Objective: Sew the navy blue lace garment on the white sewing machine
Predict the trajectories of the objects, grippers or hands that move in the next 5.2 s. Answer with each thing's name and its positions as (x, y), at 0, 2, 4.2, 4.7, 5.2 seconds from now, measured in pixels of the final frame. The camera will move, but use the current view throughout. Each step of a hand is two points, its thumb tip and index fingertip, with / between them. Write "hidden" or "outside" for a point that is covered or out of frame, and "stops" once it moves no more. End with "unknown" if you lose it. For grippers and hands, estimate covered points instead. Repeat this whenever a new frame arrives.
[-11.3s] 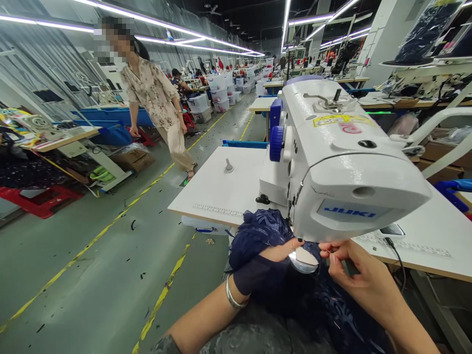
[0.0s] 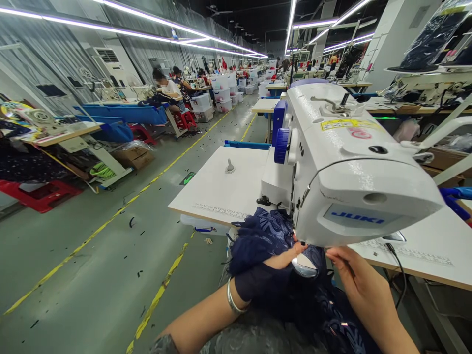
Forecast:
navy blue lace garment: (295, 285) (297, 286) (279, 280) (282, 287) (279, 285)
left hand: (307, 266)/(310, 243) (302, 245)/(300, 230) (256, 237)/(264, 233) unknown
right hand: (333, 257)/(326, 252) (324, 245)/(314, 239) (319, 247)/(316, 233) (336, 286)/(340, 292) unknown

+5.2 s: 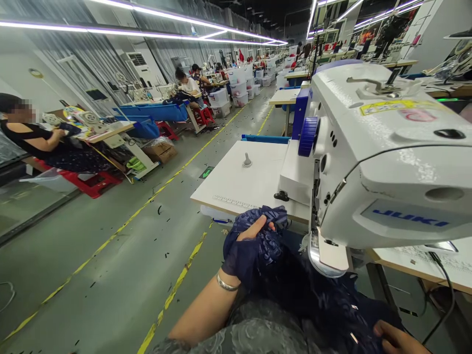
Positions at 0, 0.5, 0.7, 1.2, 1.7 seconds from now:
navy blue lace garment: (299, 280) (310, 304) (311, 302) (311, 301) (314, 292)
left hand: (264, 219)/(272, 224) (304, 275)/(302, 286) (305, 271)/(303, 285) (314, 321)/(319, 323) (313, 302)/(313, 300)

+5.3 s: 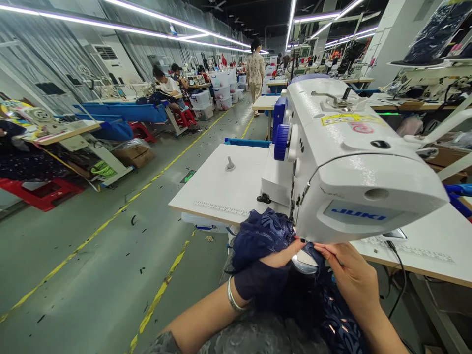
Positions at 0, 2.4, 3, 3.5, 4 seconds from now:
right hand: (324, 252)/(315, 248) (325, 244)/(319, 232) (326, 244)/(323, 240) (321, 245)/(318, 235) (322, 245)/(317, 233)

